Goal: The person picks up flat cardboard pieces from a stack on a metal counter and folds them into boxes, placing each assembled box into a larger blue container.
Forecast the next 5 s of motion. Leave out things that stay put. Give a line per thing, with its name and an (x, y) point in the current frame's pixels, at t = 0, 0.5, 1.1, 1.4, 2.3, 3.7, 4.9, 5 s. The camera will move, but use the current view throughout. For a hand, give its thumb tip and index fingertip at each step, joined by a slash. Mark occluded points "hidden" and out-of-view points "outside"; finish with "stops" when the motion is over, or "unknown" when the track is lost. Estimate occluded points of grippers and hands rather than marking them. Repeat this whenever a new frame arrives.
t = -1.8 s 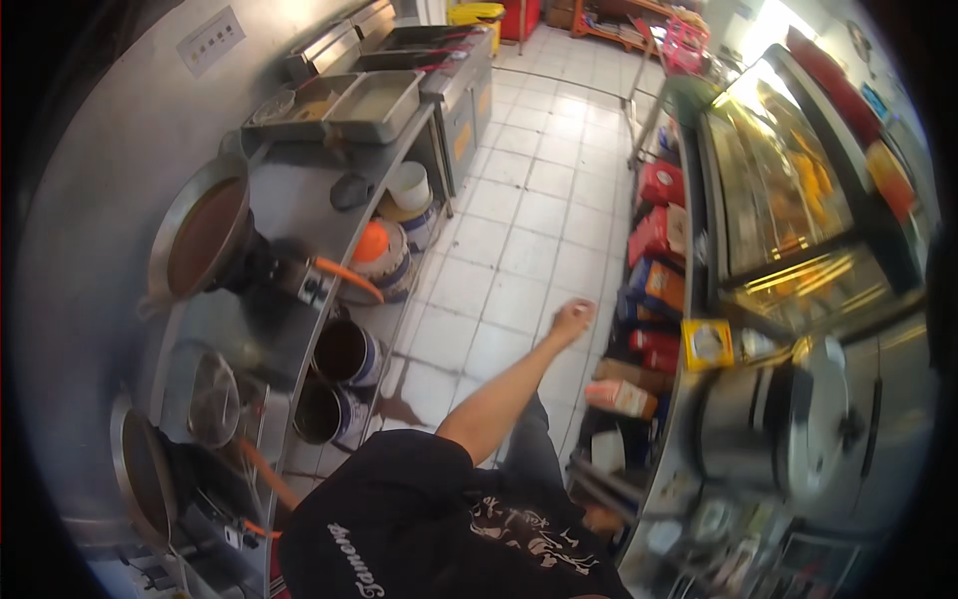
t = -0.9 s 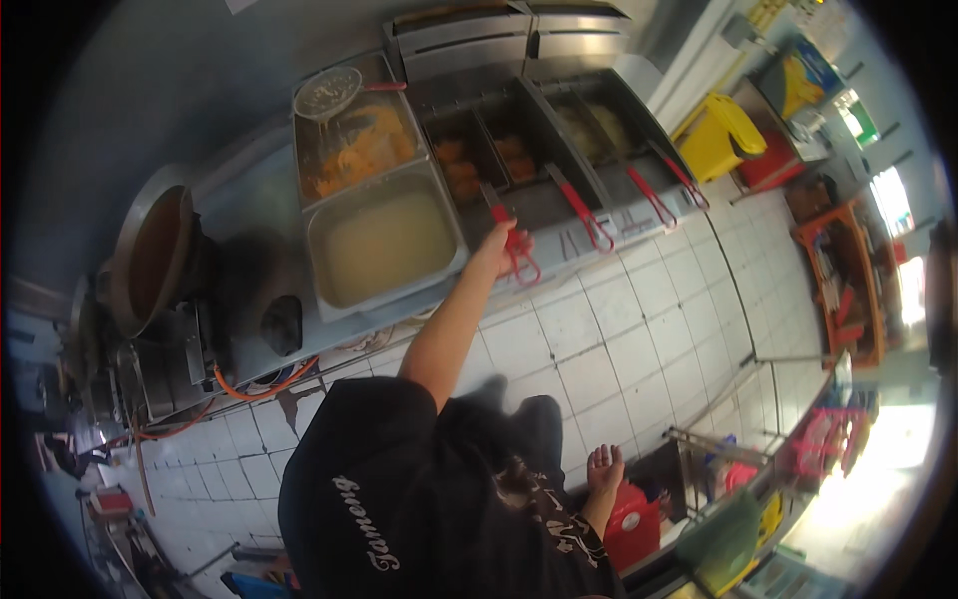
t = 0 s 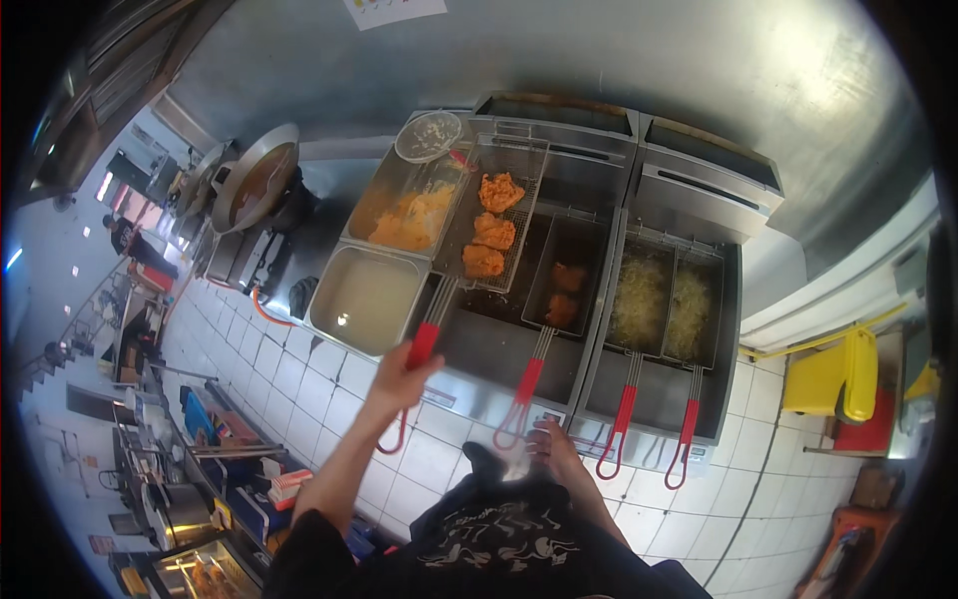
red-handled fryer basket with three chicken pieces: (493, 225) (481, 238) (489, 245) stops
red-handled fryer basket with two chicken pieces: (563, 285) (555, 287) (576, 262) (561, 263) (546, 288) stops
white digital timer: (548, 419) (548, 419) (548, 419) (548, 419) (548, 419) (373, 535) (430, 574) (427, 572)
left hand: (441, 360)/(433, 361) (430, 338)/(430, 345) (415, 474)/(418, 480) (415, 476)/(419, 481) (359, 509)/(368, 511) (351, 548)/(349, 518) (398, 598)/(392, 575) (397, 596)/(395, 571)
right hand: (551, 416)/(533, 425) (529, 361)/(515, 371) (541, 386)/(545, 399) (545, 372)/(553, 397) (531, 420)/(512, 430) (353, 546)/(363, 540) outside/(414, 566) (423, 598)/(414, 564)

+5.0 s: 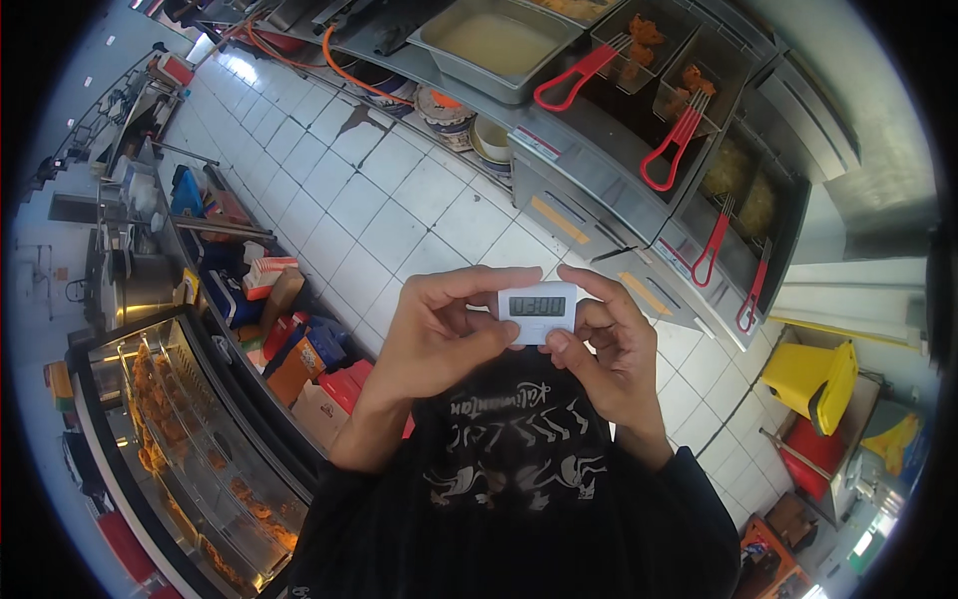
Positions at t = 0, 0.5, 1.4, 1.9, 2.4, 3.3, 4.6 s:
white digital timer: (537, 311) (527, 281) hidden hidden hidden hidden hidden
left hand: (509, 330)/(534, 271) (515, 279)/(505, 191) (352, 319)/(347, 327) (255, 213)/(256, 226) (234, 199)/(247, 204) (165, 135)/(169, 138) (150, 147)/(155, 149)
right hand: (549, 341)/(561, 267) (545, 293)/(551, 235) (621, 263)/(632, 273) (352, 143)/(365, 147) (307, 106)/(317, 108) (209, 74)/(213, 73) (159, 98)/(162, 96)

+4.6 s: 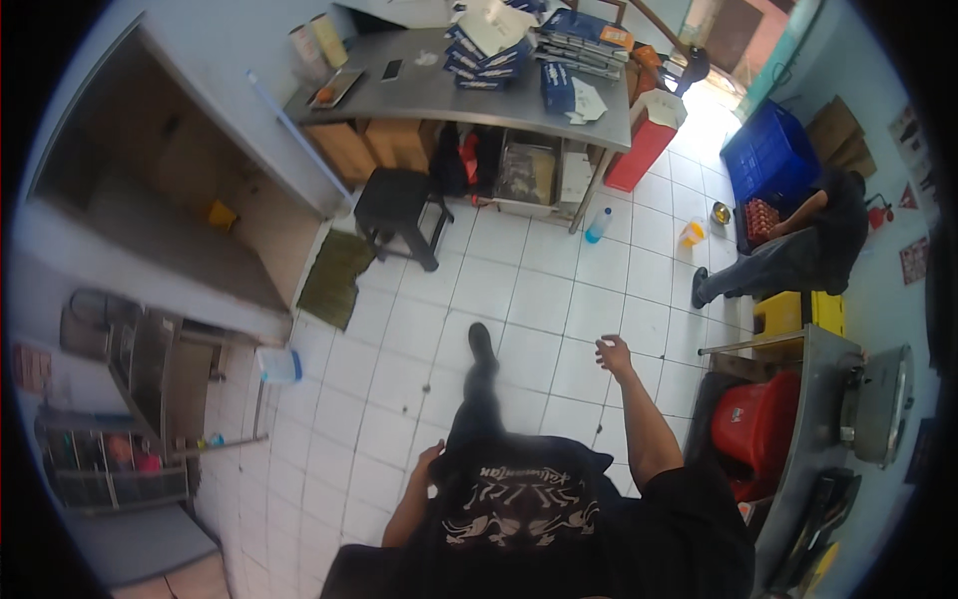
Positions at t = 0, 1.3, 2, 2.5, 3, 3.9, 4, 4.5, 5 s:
blue and white takeaway box: (570, 94) (570, 94) (581, 97) (561, 135) (573, 141) stops
blue and white takeaway box: hidden (490, 54) (655, 100) (596, 122) (597, 120) (591, 128) (591, 129) (594, 136) (592, 126)
left hand: (438, 436)/(443, 443) (450, 47)/(438, 47) (577, 81)/(582, 70) (567, 110)/(569, 109) (578, 115)/(576, 114) (569, 117)/(574, 115) stops
right hand: (594, 341)/(600, 338) (498, 65)/(494, 58) (620, 120)/(614, 109) (592, 142)/(584, 133) (599, 110)/(596, 103) (589, 127)/(579, 122) (585, 128)/(576, 123) (568, 133)/(572, 127) (582, 95)/(577, 82)

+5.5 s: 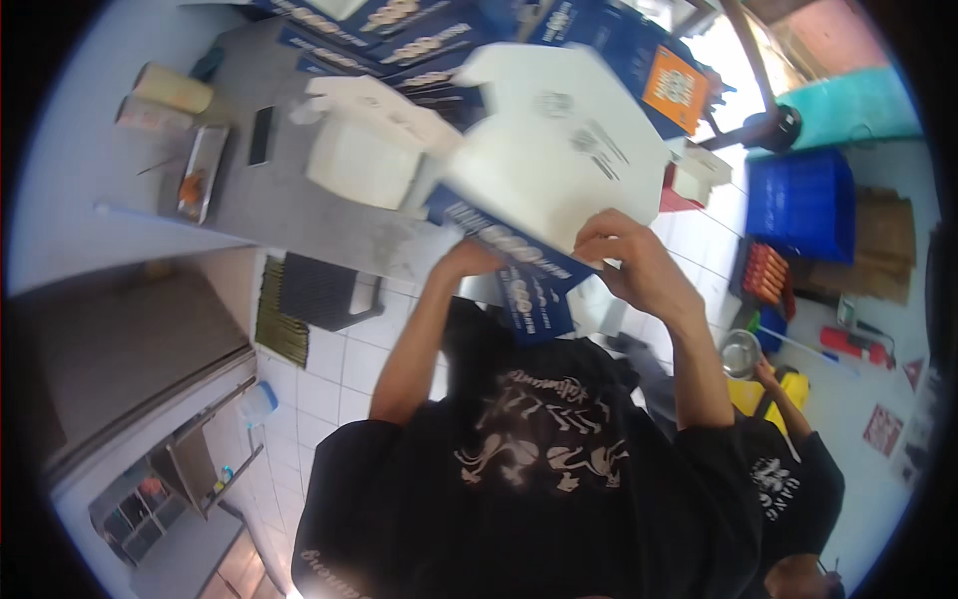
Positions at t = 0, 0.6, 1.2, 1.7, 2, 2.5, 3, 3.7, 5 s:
blue and white takeaway box: (542, 168) (584, 278) (576, 279) (575, 276) (577, 269) hidden hidden hidden hidden
blue and white takeaway box: (374, 147) (374, 147) (374, 147) (374, 147) (374, 147) (391, 143) (373, 128) (632, 240) (582, 282)
left hand: (528, 263)/(523, 233) (534, 276)/(542, 241) (530, 274)/(539, 239) (532, 274)/(537, 231) (535, 269)/(535, 233) (535, 260)/(535, 223) (544, 270)/(547, 232) (539, 279)/(562, 239) (530, 281)/(544, 239)
right hand: (592, 265)/(578, 258) (607, 296)/(593, 283) (552, 253)/(543, 242) (534, 244)/(542, 232) (531, 239)/(531, 234) (454, 202)/(426, 191) (411, 181)/(402, 183) (617, 302)/(614, 291) (558, 259)/(549, 247)

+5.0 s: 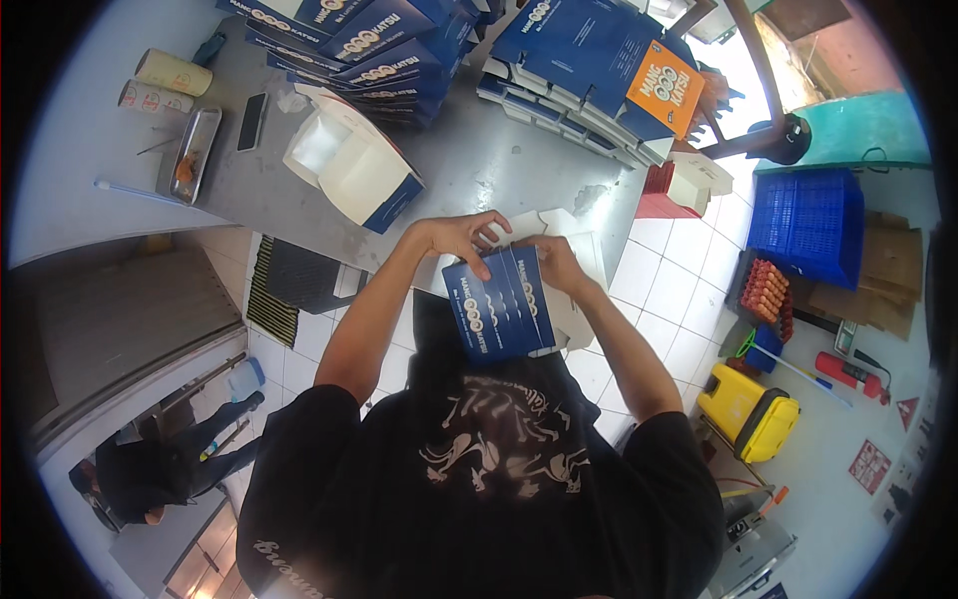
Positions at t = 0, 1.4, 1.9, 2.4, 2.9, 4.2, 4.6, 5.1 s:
blue and white takeaway box: (472, 314) (479, 306) (472, 303) (468, 303) (463, 302) (487, 305) (490, 321) (471, 304)
blue and white takeaway box: (352, 162) (619, 211) (568, 256) (554, 275) (545, 269) hidden hidden hidden
blue and white takeaway box: hidden (342, 156) (342, 156) (342, 156) (342, 156) (364, 146) (376, 160) (574, 263)
left hand: (486, 281)/(508, 237) (508, 270)/(523, 227) (503, 267)/(520, 230) (501, 267)/(515, 232) (495, 260)/(501, 223) (496, 237)/(487, 218) (500, 255)/(494, 224) (519, 264)/(531, 228)
right hand: (522, 259)/(513, 246) (600, 290)/(584, 278) (598, 287)/(579, 283) (535, 250)/(525, 234) (495, 236)/(505, 210) (375, 189)/(376, 189) (431, 278)/(421, 272) (577, 326)/(565, 313)

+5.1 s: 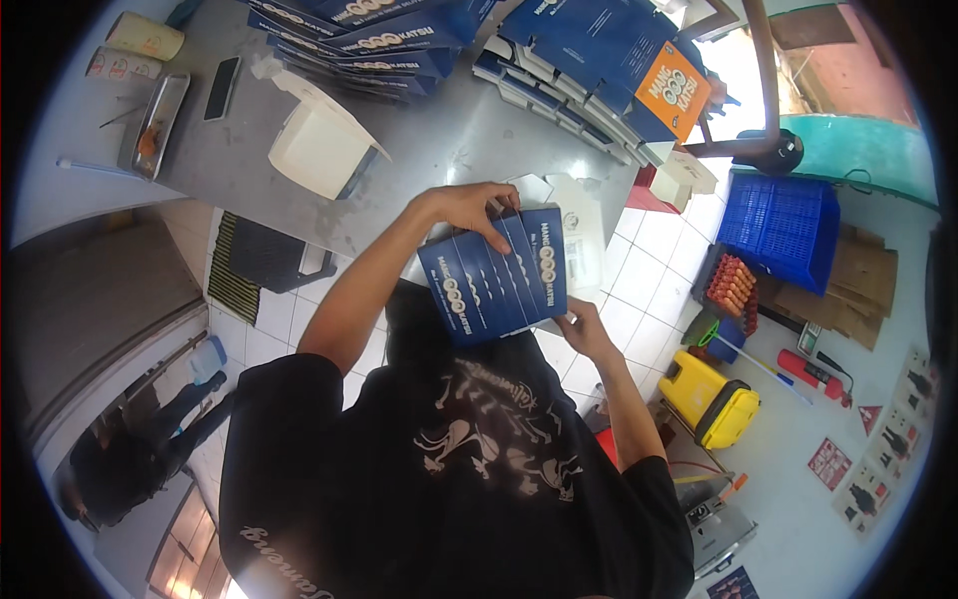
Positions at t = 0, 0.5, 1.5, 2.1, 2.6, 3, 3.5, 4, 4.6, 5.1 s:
blue and white takeaway box: (451, 294) (442, 292) (447, 292) (462, 285) (435, 271) (414, 269) (408, 278) (400, 274) (399, 283) (405, 290)
blue and white takeaway box: (325, 139) (325, 139) (325, 139) (302, 200) (583, 213) (536, 254) (522, 248) (496, 251) (504, 245) (511, 247)
left hand: (502, 255)/(515, 216) (493, 251)/(506, 212) (491, 244)/(499, 209) (484, 228)/(489, 212) (492, 221)/(494, 200) (479, 231)/(493, 204) (462, 239)/(481, 210) (442, 237)/(457, 207) (455, 227)/(449, 194) (459, 234)/(426, 208)
right hand: (555, 316)/(545, 303) (533, 231)/(523, 216) (530, 195)/(527, 169) (347, 266)/(343, 255) (561, 278)/(552, 260) (553, 286)/(545, 266) (507, 228)/(495, 214) (481, 219)/(464, 210) (461, 212)/(473, 195) (521, 285)/(496, 272)

